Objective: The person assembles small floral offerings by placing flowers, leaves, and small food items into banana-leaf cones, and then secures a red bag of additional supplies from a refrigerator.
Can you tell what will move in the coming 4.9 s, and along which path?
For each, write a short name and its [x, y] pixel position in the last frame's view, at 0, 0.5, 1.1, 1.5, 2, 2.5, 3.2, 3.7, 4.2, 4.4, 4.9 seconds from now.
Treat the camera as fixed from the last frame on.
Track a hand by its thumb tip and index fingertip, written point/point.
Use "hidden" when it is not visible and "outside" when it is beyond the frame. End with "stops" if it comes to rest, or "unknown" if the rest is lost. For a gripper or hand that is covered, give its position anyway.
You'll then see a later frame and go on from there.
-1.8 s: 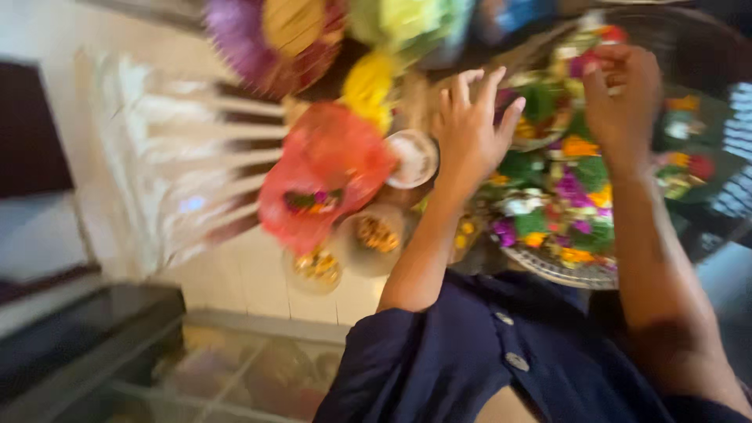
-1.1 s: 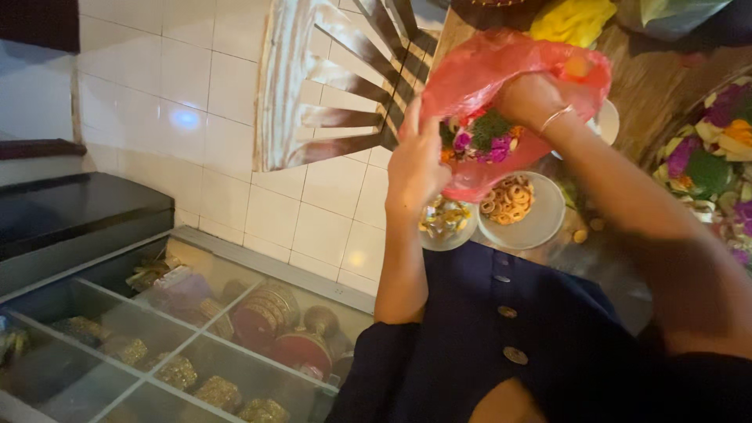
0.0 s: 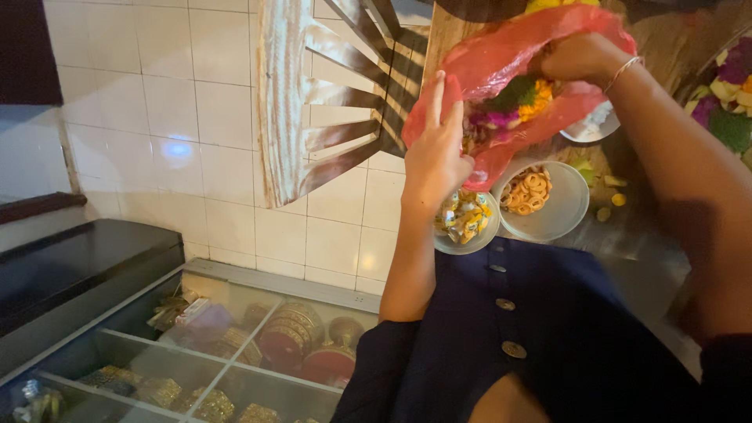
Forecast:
red plastic bag: [511, 88] [530, 64] [522, 101] [522, 101] [522, 101] [522, 101] [522, 101] [522, 101] [522, 101] [522, 101] [526, 94]
flower offering in a leaf tray: [511, 103] [551, 108] outside outside outside outside outside stops
flower offering with red and purple petals: hidden hidden [493, 82] [493, 82] [493, 82] [493, 82] [493, 82] [493, 82] [493, 82] [493, 82] [480, 107]
left hand: [458, 160]/[457, 81] [555, 137]/[501, 65] outside outside outside outside outside outside outside outside [471, 159]/[481, 112]
right hand: [529, 67]/[537, 65] [548, 91]/[544, 83] outside outside outside outside outside outside [739, 173]/outside [735, 171]/[746, 150] [501, 109]/[510, 104]

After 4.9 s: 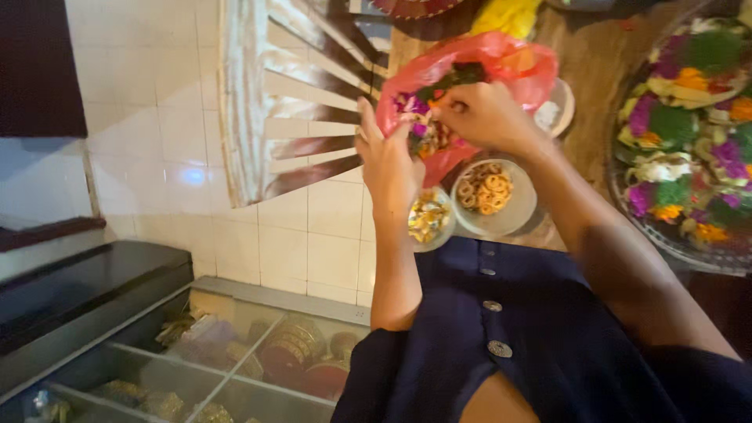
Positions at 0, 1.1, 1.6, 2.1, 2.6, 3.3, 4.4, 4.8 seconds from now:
red plastic bag: [464, 100] [462, 100] [440, 110] [440, 110] [440, 110] [459, 103] [466, 110] [466, 109]
flower offering with red and purple petals: [432, 115] [455, 119] [628, 134] outside outside hidden hidden hidden
flower offering with white, purple and orange petals: hidden hidden hidden hidden hidden [429, 133] [445, 129] [445, 130]
left hand: [411, 159]/[413, 116] [428, 159]/[407, 97] [635, 137]/[652, 63] outside outside [418, 151]/[395, 109] [429, 182]/[397, 118] [434, 175]/[392, 108]
right hand: [438, 114]/[449, 110] [476, 105]/[482, 92] [690, 133]/[696, 112] outside outside [435, 111]/[432, 102] [464, 101]/[462, 100] [452, 133]/[459, 123]

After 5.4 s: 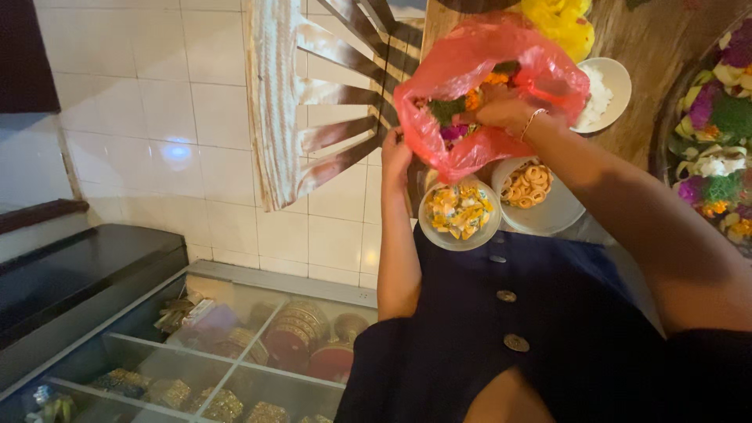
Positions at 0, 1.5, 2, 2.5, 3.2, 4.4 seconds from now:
red plastic bag: [491, 94] [537, 98] [535, 122] [535, 122] [535, 122] [519, 101]
flower offering with white, purple and orange petals: [468, 112] [607, 138] outside outside outside hidden
flower offering with orange marigold and pale leaves: hidden [553, 188] [750, 160] outside outside [751, 192]
flower offering with dark red petals and white bud: hidden hidden [549, 97] [549, 97] [549, 97] [489, 83]
left hand: [416, 132]/[412, 130] [486, 139]/[507, 80] outside/[751, 83] outside/[744, 99] [737, 135]/[729, 110] [490, 110]/[502, 69]
right hand: [454, 124]/[474, 82] [596, 149]/[575, 129] outside outside outside [478, 79]/[470, 82]

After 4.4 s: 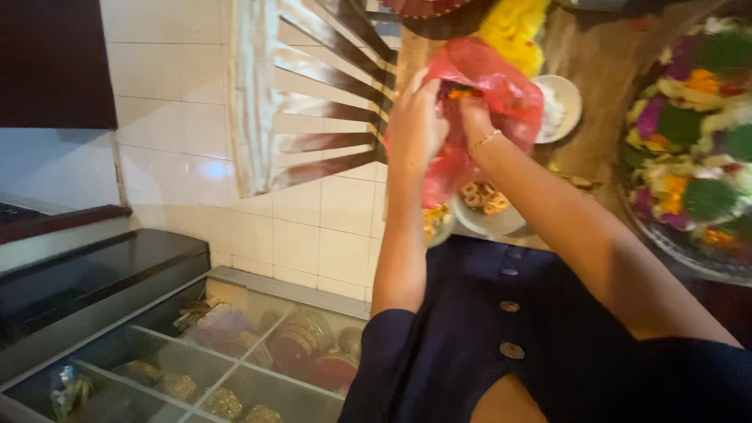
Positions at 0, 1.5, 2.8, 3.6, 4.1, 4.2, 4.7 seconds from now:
red plastic bag: [470, 112] [486, 148] [456, 117] [489, 118] [489, 118] [489, 118] [446, 109]
flower offering with dark red petals and white bud: [461, 100] hidden [602, 136] outside outside outside outside
left hand: [430, 116]/[437, 81] [435, 76]/[444, 84] [403, 46]/[384, 58] outside outside outside [463, 126]/[439, 105]
right hand: [448, 96]/[442, 99] [486, 114]/[491, 108] [637, 149]/[654, 119] outside outside outside [509, 199]/[500, 190]

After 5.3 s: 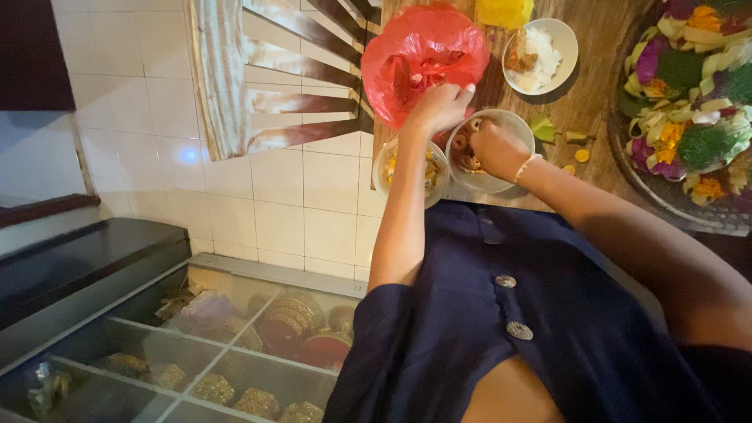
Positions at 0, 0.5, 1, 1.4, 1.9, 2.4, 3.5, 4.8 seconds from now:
flower offering with orange marigold and pale leaves: [693, 143] [693, 143] [693, 143] [693, 143] [699, 141] [664, 143] [668, 133] [695, 86]
ring-shaped cracker: hidden hidden [749, 70] outside outside outside outside hidden
ring-shaped cracker: hidden hidden hidden hidden [740, 140] [724, 138] [728, 116] outside
left hand: [471, 87]/[459, 107] [531, 87]/[522, 74] [722, 91]/[708, 71] outside [723, 92]/[710, 76] [677, 138]/[647, 101] [674, 117]/[654, 100] [712, 71]/[660, 54]
right hand: [484, 152]/[486, 145] [479, 153]/[473, 142] outside outside [751, 136]/outside outside outside outside

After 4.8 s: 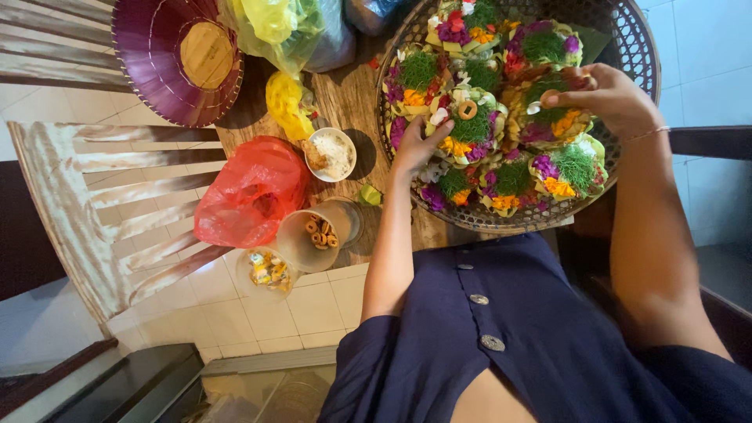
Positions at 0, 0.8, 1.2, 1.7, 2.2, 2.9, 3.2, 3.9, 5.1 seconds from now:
red plastic bag: [251, 193] [251, 193] [251, 193] [251, 193] [233, 196] [250, 182] [244, 182] [207, 193] [128, 342]
flower offering with orange marigold and pale leaves: [468, 125] [429, 140] [348, 180] [290, 196] [273, 192] [288, 181] hidden hidden hidden
flower offering with dark red petals and white bud: [548, 110] [430, 143] [279, 198] [237, 203] [237, 189] [249, 188] [260, 186] [191, 207] hidden
ring-shaped cracker: [549, 99] [442, 128] [289, 181] [244, 189] [237, 177] [245, 184] [236, 187] [211, 196] hidden
left hand: [452, 121]/[430, 112] [401, 136]/[401, 124] [309, 177]/[308, 157] [215, 231]/[208, 230] [248, 226]/[200, 193] [260, 225]/[202, 175] [242, 225]/[191, 172] [232, 249]/[137, 209] [137, 390]/[74, 383]
right hand: [550, 100]/[567, 89] [445, 127]/[437, 96] [301, 180]/[287, 146] [252, 184]/[239, 160] [241, 177]/[249, 172] [254, 183]/[261, 163] [259, 187]/[270, 165] [237, 207]/[194, 136] [133, 348]/[95, 342]

